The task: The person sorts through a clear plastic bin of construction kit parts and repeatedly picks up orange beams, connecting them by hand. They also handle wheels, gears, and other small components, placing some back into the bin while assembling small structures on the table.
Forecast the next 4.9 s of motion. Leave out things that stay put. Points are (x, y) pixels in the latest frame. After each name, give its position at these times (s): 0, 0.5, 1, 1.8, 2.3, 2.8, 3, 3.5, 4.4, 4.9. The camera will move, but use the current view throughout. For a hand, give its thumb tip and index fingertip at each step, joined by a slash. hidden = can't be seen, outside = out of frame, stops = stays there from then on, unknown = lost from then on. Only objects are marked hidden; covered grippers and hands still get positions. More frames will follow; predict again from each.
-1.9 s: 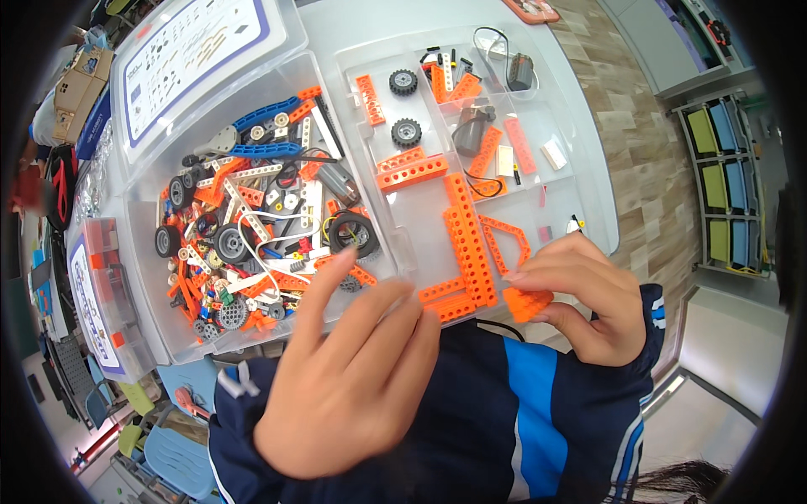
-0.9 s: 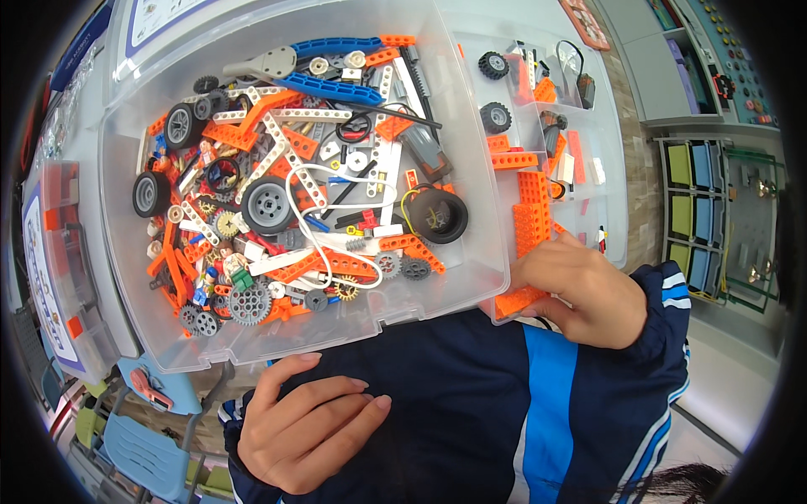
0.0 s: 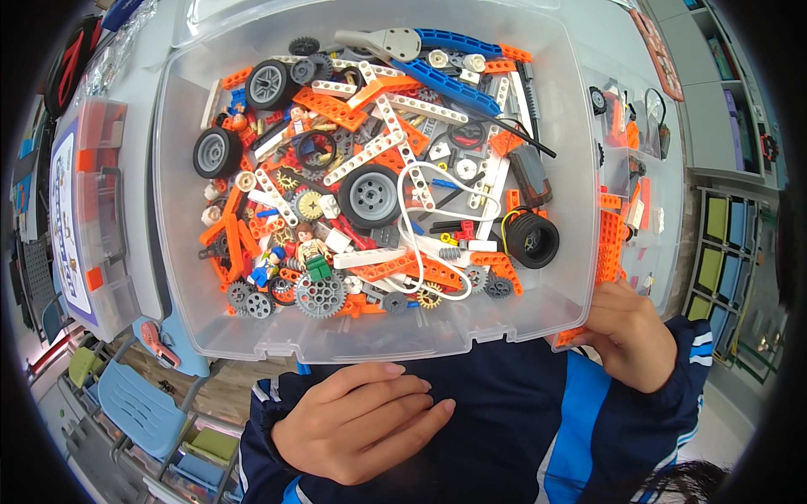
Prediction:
left hand: (415, 418)/(443, 401) (409, 417)/(432, 403) (412, 406)/(429, 393) (414, 399)/(431, 387) (407, 409)/(412, 396) (397, 400)/(429, 387) (389, 409)/(429, 389) (399, 399)/(420, 388) (362, 410)/(371, 392) (389, 396)/(405, 376)
right hand: (584, 343)/(580, 328) (578, 346)/(575, 328) (573, 352)/(557, 320) (567, 344)/(557, 326) (572, 350)/(555, 322) (580, 342)/(557, 318) (584, 335)/(560, 314) (581, 340)/(563, 313) (566, 363)/(567, 297) (564, 358)/(573, 316)

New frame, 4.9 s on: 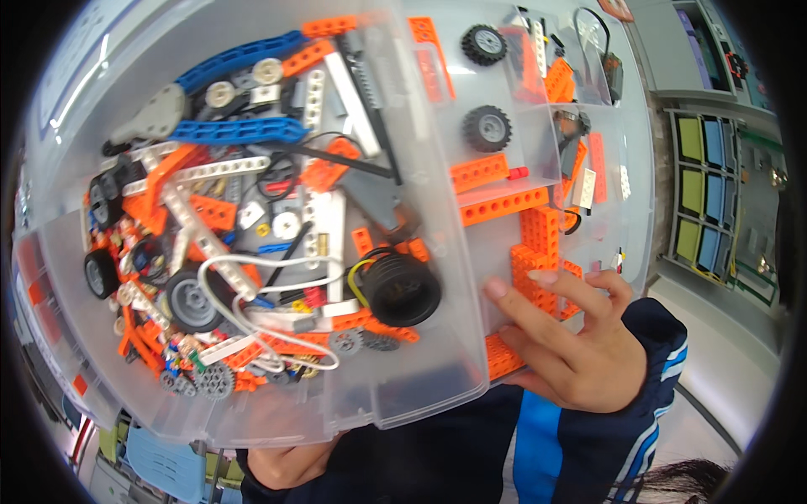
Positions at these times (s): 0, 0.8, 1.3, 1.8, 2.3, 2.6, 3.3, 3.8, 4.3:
black rubber tire without hub: (402, 290) (402, 290) (469, 269) (326, 254) (260, 266) hidden hidden hidden hidden
wide wheel with gray hub: (195, 300) (195, 300) (195, 300) (195, 300) (228, 289) (252, 281) (329, 256) (343, 298) hidden
wheel with gray spoked hub: (101, 273) (101, 273) (118, 240) (115, 260) stops
white cord: (262, 312) (262, 312) (262, 312) (262, 312) (252, 363) (289, 379) (227, 386) stops
left hand: (334, 432)/(338, 417) (198, 395)/(130, 333) (202, 337)/(191, 294) (137, 329)/(137, 314) (131, 329)/(126, 283) (61, 302)/(65, 202) (32, 333)/(46, 203) (61, 351)/(67, 220) unknown
right hand: (513, 373)/(513, 331) (498, 369)/(488, 320) (485, 315)/(438, 292) (366, 295)/(290, 218) (354, 373)/(262, 377) (324, 321)/(239, 342) (452, 291)/(367, 269) (490, 333)/(389, 320) (275, 369)/(198, 353)

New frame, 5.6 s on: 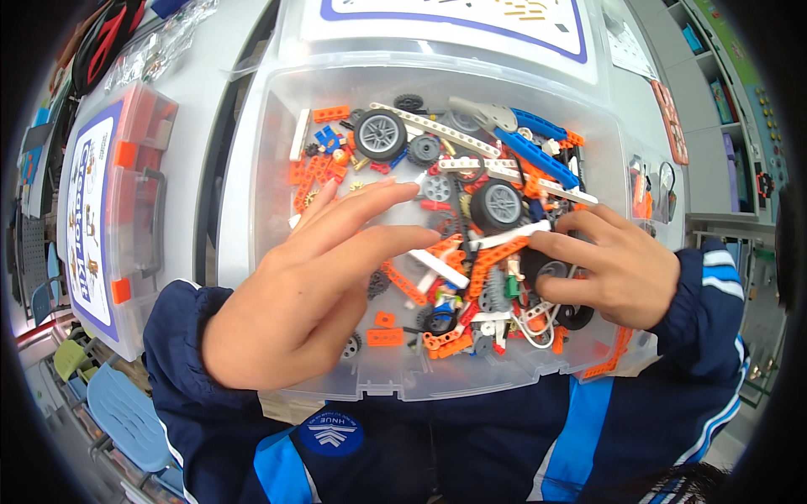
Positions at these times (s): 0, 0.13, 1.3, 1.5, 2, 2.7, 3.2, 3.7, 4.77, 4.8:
wide wheel with gray hub: (549, 271) (523, 270) (430, 307) stops
blue curved beams with gray connector: (526, 136) (526, 136) (526, 136) (526, 136) (526, 136) (485, 182) (481, 213) (468, 217) (450, 211) (448, 211)
gray motor: hidden hidden hidden (551, 241) (565, 249) (548, 251) (560, 256) stops
left hand: (337, 276)/(417, 241) (337, 282)/(422, 253) (383, 337)/(420, 298) (399, 335)/(446, 275) (394, 329)/(432, 302) (456, 278)/(493, 218) (463, 275)/(487, 192) (452, 280)/(472, 199) (418, 277)/(460, 194) (417, 277)/(458, 194)
right hand: (583, 287)/(550, 284) (554, 288)/(522, 286) (574, 277)/(536, 275) (584, 314)/(559, 311) (628, 259)/(586, 231) (560, 312)/(523, 293) (675, 247)/(669, 219) (644, 199)/(635, 167) (678, 189)/(674, 183) (677, 186)/(673, 181)

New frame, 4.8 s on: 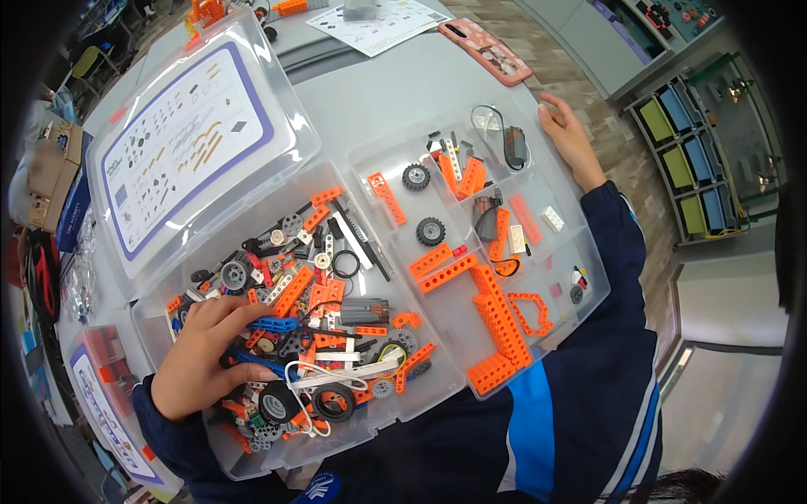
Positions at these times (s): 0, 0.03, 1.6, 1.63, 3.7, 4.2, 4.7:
blue curved beams with gray connector: (271, 326) (271, 326) (296, 323) (296, 323) (304, 319) stops
left hand: (273, 383)/(268, 312) (274, 383)/(268, 312) (292, 376)/(280, 308) (292, 376)/(281, 307) (298, 374)/(286, 302) stops
right hand: (541, 106)/(539, 101) (539, 103)/(538, 99) (548, 106)/(540, 117) (548, 106)/(540, 117) unknown

